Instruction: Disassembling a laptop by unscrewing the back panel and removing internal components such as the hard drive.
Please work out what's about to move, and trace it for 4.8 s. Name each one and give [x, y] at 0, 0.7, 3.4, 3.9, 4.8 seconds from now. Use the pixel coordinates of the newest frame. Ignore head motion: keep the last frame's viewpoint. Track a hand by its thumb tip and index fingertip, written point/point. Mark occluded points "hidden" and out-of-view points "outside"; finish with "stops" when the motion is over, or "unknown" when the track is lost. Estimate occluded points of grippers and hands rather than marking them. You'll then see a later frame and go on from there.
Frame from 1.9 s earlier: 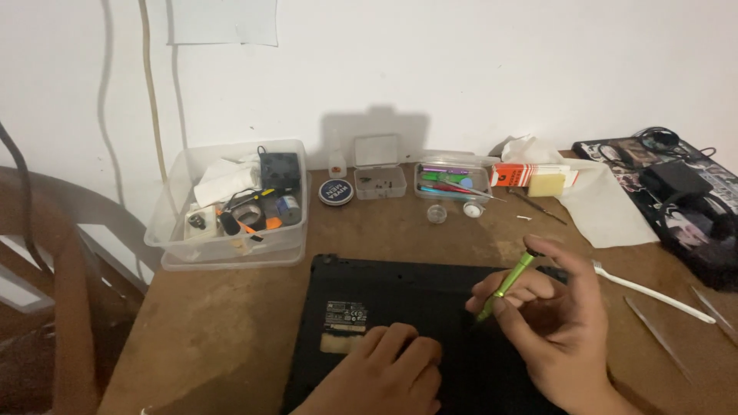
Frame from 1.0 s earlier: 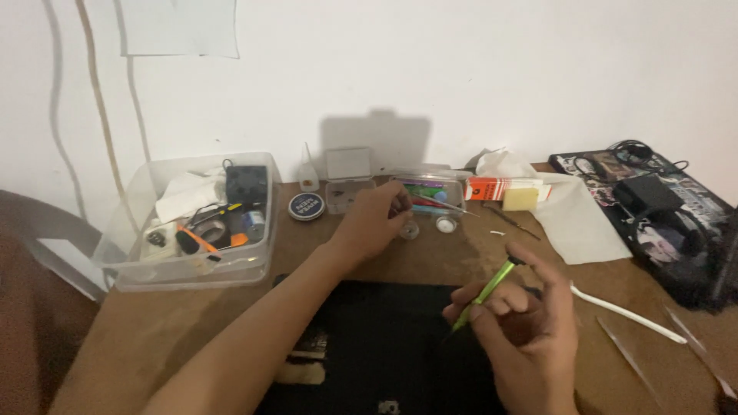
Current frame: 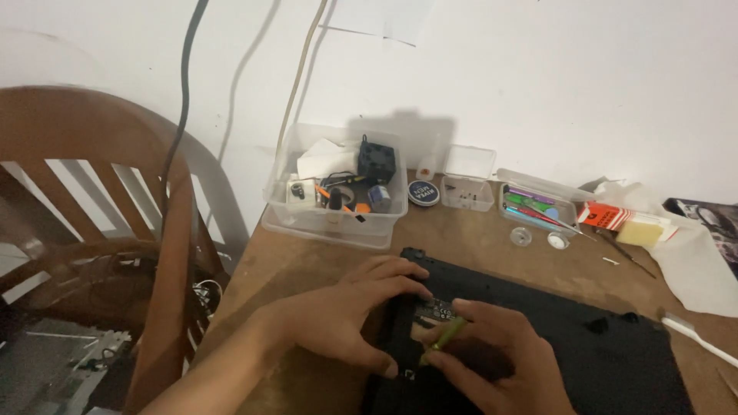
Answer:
green precision screwdriver: [445, 335] hidden [524, 285] [572, 270] [617, 298]
black laptop: [525, 369] [525, 369] [525, 369] [518, 368] [550, 363]
left hand: [393, 375]/[428, 300] [394, 372]/[428, 299] [351, 381]/[361, 348] [389, 358]/[404, 303] [418, 354]/[449, 273]
right hand: [434, 359]/[459, 303] [523, 362]/[534, 328] [526, 303]/[514, 287] [583, 283]/[552, 261] [630, 307]/[610, 286]

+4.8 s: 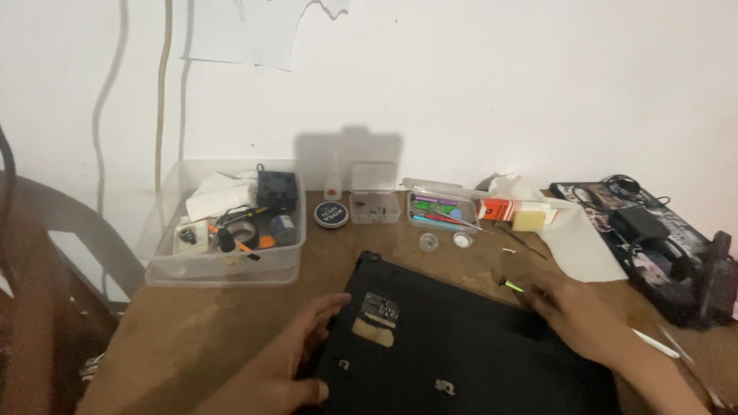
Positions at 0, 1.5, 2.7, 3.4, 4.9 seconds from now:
green precision screwdriver: [518, 288] [491, 270] stops
black laptop: [464, 369] [454, 344] [451, 347] [449, 360] [457, 365]
small blue pry pick: [455, 214] hidden hidden [322, 363] [315, 373]
left hand: [324, 399]/[351, 302] [322, 361]/[344, 355] [308, 376]/[341, 347] outside/[322, 407] outside/[306, 413]
right hand: [527, 296]/[510, 278] [459, 210]/[472, 226] [454, 201]/[458, 216] [336, 367]/[326, 362] [317, 365]/[312, 379]

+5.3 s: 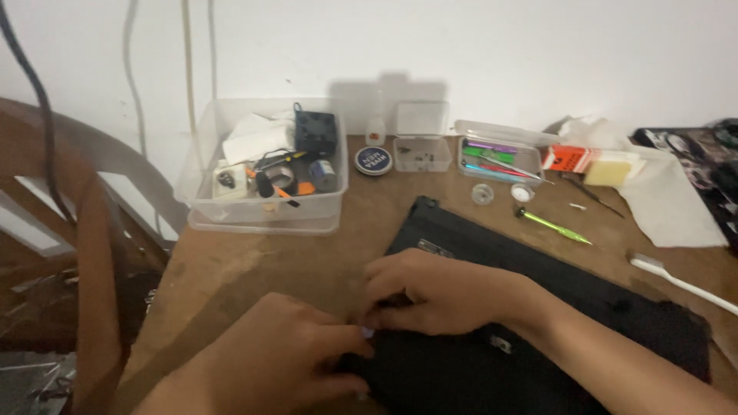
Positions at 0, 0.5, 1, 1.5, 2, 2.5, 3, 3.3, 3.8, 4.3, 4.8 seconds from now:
black laptop: [517, 339] [521, 349] [524, 359] [534, 358] [527, 360] [540, 341] [533, 357] [532, 363] [524, 351] stops
small blue pry pick: [368, 332] [369, 327] [368, 336] [372, 331] [375, 350] [359, 339] [373, 358] [364, 346] [376, 325] [363, 336] [363, 341]
left hand: [362, 386]/[363, 360] [364, 386]/[358, 366] [365, 391]/[361, 369] [375, 396]/[366, 368] [372, 379]/[359, 365] [362, 362]/[344, 365] [392, 412]/[340, 385] [397, 411]/[341, 378] [380, 408]/[338, 374] [380, 410]/[336, 376] [384, 414]/[347, 372]
right hand: [363, 323]/[361, 333] [365, 320]/[356, 328] [365, 331]/[355, 336] [367, 331]/[356, 336] [366, 339]/[361, 349] [357, 328]/[345, 333] [366, 346]/[361, 355] [362, 332]/[351, 334] [384, 330]/[361, 331] [370, 325]/[345, 340] [366, 331]/[351, 341]

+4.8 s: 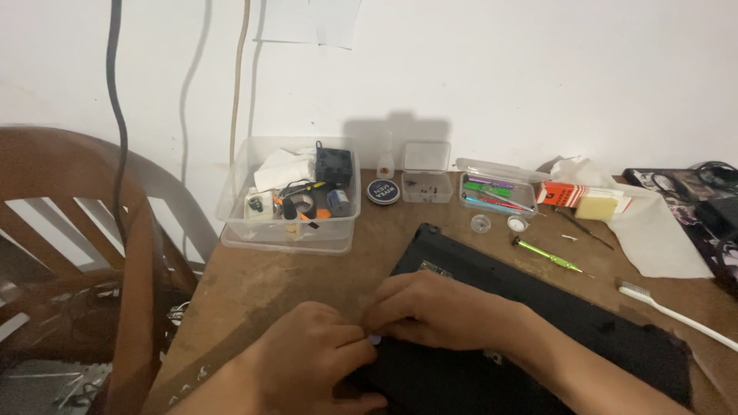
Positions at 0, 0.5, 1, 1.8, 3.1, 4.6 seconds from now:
left hand: [391, 401]/[360, 366] [379, 373]/[364, 361] [386, 392]/[364, 361] [396, 400]/[363, 365] [398, 404]/[359, 373] [369, 352]/[347, 354]
right hand: [378, 330]/[364, 339] [371, 332]/[377, 344] [371, 332]/[369, 343] [373, 333]/[370, 338] [375, 348]/[374, 345] [370, 340]/[378, 348]

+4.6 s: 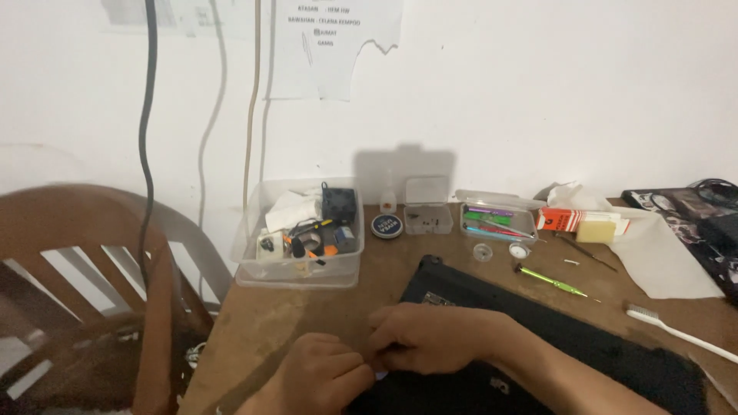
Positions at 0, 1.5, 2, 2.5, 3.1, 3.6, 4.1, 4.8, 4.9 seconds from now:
black hard drive bay cover: [424, 397] [424, 397] [424, 397] [424, 397] [423, 408] [419, 392] [424, 395] [426, 396] [446, 371]
left hand: [376, 380]/[357, 384] [380, 385]/[358, 394] [378, 382]/[356, 394] [374, 388]/[355, 391] outside/[356, 395] outside/[339, 375] [371, 414]/[342, 365] outside/[358, 354] outside/[372, 356]
right hand: [377, 368]/[385, 377] [377, 381]/[379, 366] [380, 376]/[387, 365] [378, 379]/[390, 374] [405, 375]/[383, 381] [408, 354]/[389, 368] [397, 354]/[391, 358] [404, 343]/[392, 351] [412, 320]/[399, 330]

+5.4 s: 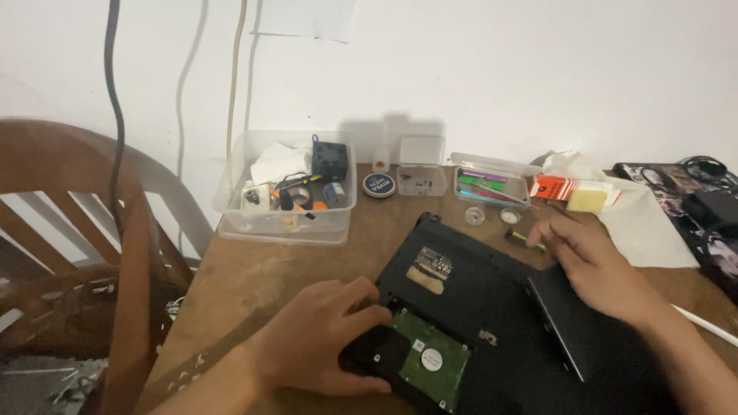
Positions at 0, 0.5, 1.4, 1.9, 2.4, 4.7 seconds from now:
black laptop: [507, 331] [508, 331] [507, 322] [492, 309] [505, 320] [504, 329]
black hard drive bay cover: [565, 325] [543, 316] [553, 306] stops
hard drive with green circuit board: [431, 357] [431, 357] [435, 353] [417, 335] [432, 350] [486, 359]
left hand: [394, 388]/[387, 323] [398, 390]/[393, 318] [403, 375]/[408, 325] [390, 355]/[394, 312] [427, 343]/[439, 331] [438, 353]/[464, 334]
right hand: [548, 234]/[531, 248] [540, 250]/[516, 255] unknown

